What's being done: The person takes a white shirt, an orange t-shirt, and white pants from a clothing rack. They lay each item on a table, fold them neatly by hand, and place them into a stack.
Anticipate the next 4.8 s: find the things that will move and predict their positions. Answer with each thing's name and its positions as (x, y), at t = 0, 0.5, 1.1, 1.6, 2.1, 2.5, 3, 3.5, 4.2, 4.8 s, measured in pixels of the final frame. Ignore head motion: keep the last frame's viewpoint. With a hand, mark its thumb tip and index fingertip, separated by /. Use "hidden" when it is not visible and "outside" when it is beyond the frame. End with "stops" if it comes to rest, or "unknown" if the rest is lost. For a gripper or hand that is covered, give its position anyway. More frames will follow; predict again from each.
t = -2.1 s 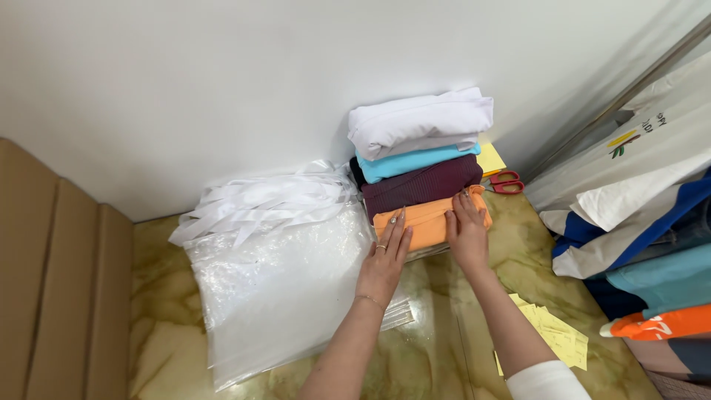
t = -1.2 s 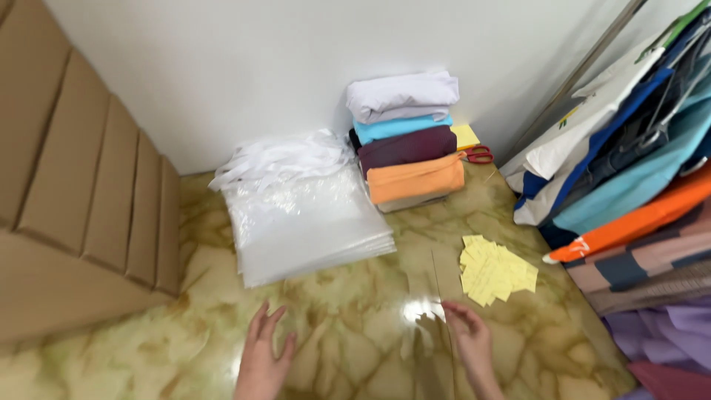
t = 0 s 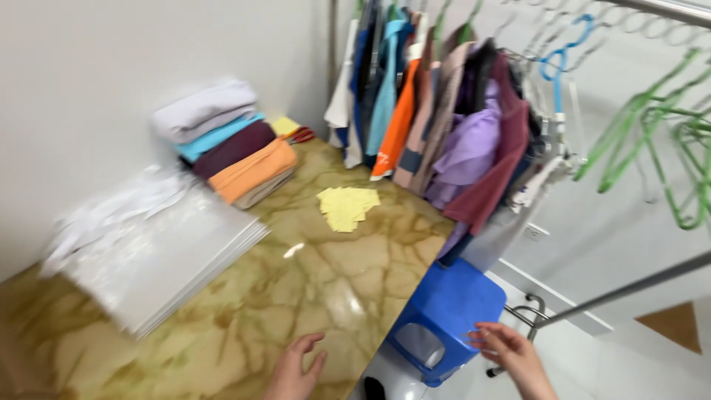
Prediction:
white pants: (520, 217) (520, 217) (546, 196) (540, 234) (533, 226) (488, 251) (492, 250) (497, 240) (630, 374) outside
silver wire hanger: (575, 124) (575, 124) (586, 92) (600, 162) (588, 178) (647, 169) (629, 133) (627, 127) stops
left hand: (323, 354)/(323, 337) (443, 238)/(446, 227) (447, 249)/(446, 241) (580, 256)/(576, 243) (587, 266)/(572, 270) (532, 248)/(526, 257) (529, 233)/(513, 241) (556, 270)/(533, 267) (604, 290)/(592, 284) (664, 333)/(626, 320)
right hand: (484, 330)/(475, 325) (604, 111)/(614, 97) (588, 95)/(580, 100) (602, 162)/(596, 156) (585, 162)/(574, 160) (646, 143)/(630, 147) (637, 108)/(630, 103) (532, 229)/(507, 214) outside outside

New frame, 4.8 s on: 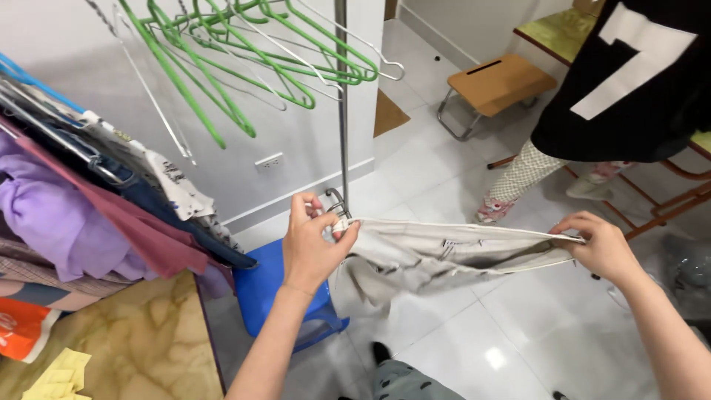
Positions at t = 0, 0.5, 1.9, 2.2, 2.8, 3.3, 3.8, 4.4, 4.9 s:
white pants: (433, 261) (459, 322) outside outside outside outside outside outside outside
left hand: (355, 226)/(332, 246) (347, 327)/(339, 328) outside unknown
right hand: (565, 246)/(553, 237) (569, 250)/(563, 253) outside outside outside outside outside outside outside

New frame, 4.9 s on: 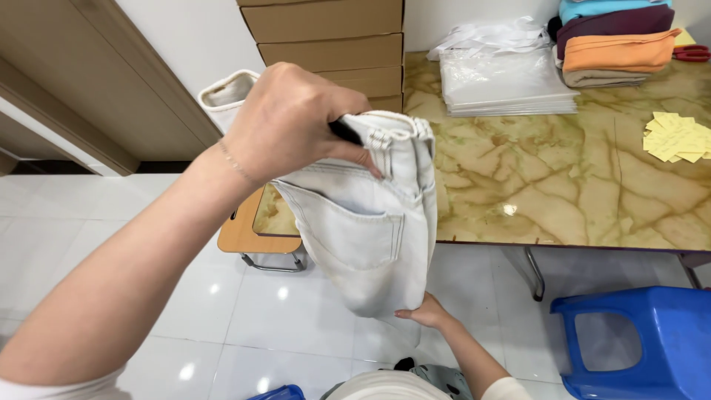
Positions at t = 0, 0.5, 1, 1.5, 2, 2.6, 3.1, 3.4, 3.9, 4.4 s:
white pants: (361, 222) (337, 209) (409, 185) (441, 185) (433, 178) (444, 178) (450, 178) (438, 181) stops
left hand: (384, 173)/(338, 134) (229, 104)/(195, 74) (225, 130)/(205, 132) (364, 186)/(345, 170) (396, 195)/(384, 173) (374, 209)/(372, 207) (360, 218)/(370, 231) (377, 217)/(395, 229) (365, 225)/(366, 236) (340, 216)/(343, 236)
right hand: (394, 312)/(405, 289) (482, 300)/(491, 294) (611, 166)/(624, 160) (514, 179)/(516, 150) (611, 262)/(612, 231) (706, 183)/outside (678, 190)/(693, 213) (664, 195)/(688, 208) (686, 197)/(702, 193) (671, 173)/(682, 188)

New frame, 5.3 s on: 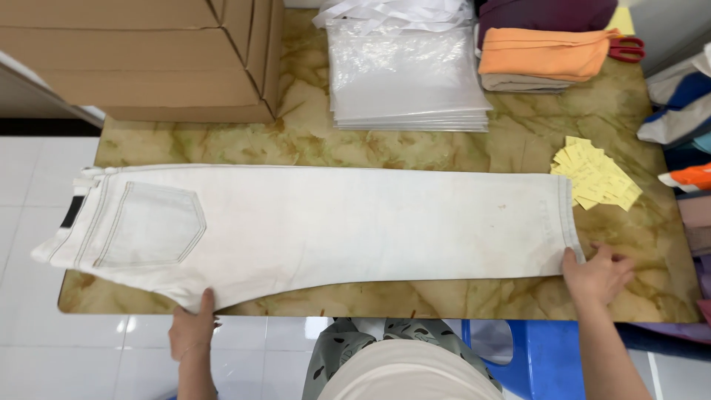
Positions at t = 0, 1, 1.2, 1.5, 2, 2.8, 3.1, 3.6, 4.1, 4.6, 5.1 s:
white pants: (317, 228) (305, 233) (304, 227) (264, 227) (298, 227) (305, 228) (312, 227) (321, 220) (335, 227) (301, 221) (268, 223)
left hand: (208, 288)/(193, 314) (75, 223)/(69, 224) (95, 198)/(96, 206) (57, 186)/(50, 194) (120, 185)/(91, 172) (265, 195)/(255, 172) (264, 198)/(250, 174) (277, 196)/(260, 173) (333, 244)/(327, 216) (96, 255)/(102, 267) (105, 232)/(90, 222)
right hand: (571, 247)/(594, 244) (279, 194)/(270, 182) (268, 187)/(267, 171) (262, 182)/(272, 179) (273, 174)/(290, 166) (549, 186)/(571, 182) (563, 187)/(576, 190) (556, 180)/(587, 164) (538, 212)/(549, 196) (238, 263)/(222, 240) (133, 254)/(131, 226)

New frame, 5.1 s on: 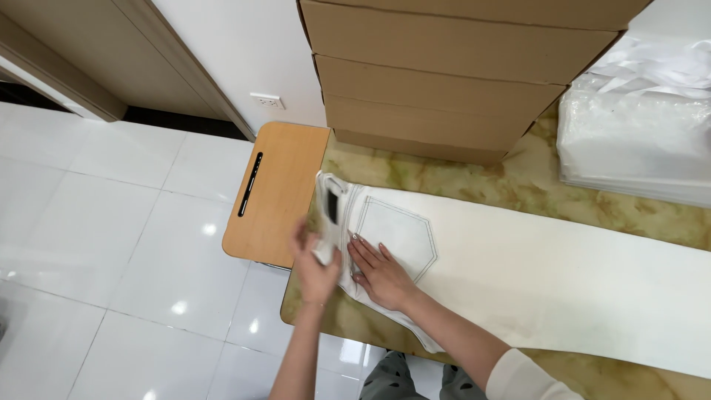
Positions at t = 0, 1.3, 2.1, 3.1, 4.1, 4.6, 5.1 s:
white pants: (522, 278) (498, 275) (494, 270) (520, 278) (577, 292) (613, 304) (626, 305)
left hand: (335, 251)/(323, 239) (379, 268)/(348, 242) (418, 294)/(410, 265) (465, 302)/(459, 273) (503, 278)/(501, 251) (549, 299)/(538, 273) (526, 294)/(506, 267)
right hand: (354, 277)/(349, 248) (373, 215)/(378, 200) (393, 212)/(411, 198) (429, 219)/(474, 214) (510, 243)/(523, 226) (515, 246)/(533, 253) (544, 247)/(543, 250)

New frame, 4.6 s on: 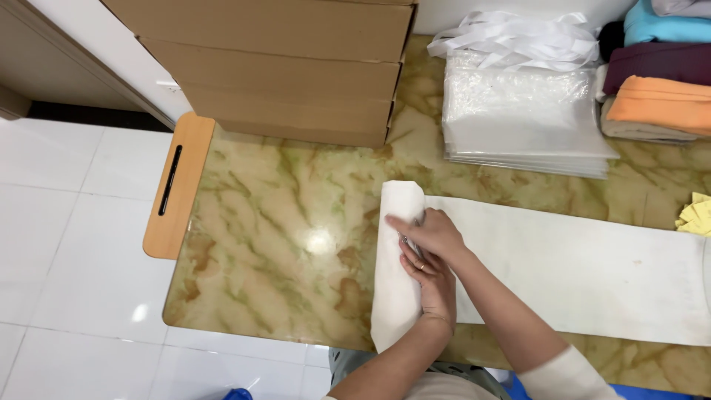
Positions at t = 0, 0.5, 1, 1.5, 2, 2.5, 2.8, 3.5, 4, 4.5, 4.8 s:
white pants: (478, 267) (485, 267) (495, 264) (488, 256) (497, 261) (529, 263) (525, 264) (554, 276) (580, 283) (559, 278) (537, 264)
left hand: (431, 267)/(422, 244) (395, 265)/(382, 240) (442, 252)/(413, 215) (444, 255)/(407, 212) (446, 263)/(440, 213) (463, 241)/(446, 213) (458, 232)/(431, 208) (526, 248)/(540, 210) (552, 257)/(556, 218) (512, 230)/(491, 218) (512, 253)/(479, 214)
right hand: (384, 219)/(415, 224) (416, 218)/(427, 220) (429, 222)/(435, 229) (436, 205)/(438, 205) (457, 222)/(475, 207) (484, 220)/(485, 234) (473, 257)/(470, 246) (560, 262)/(562, 247) (589, 262)/(582, 250) (523, 268)/(524, 264) (497, 261)/(491, 254)

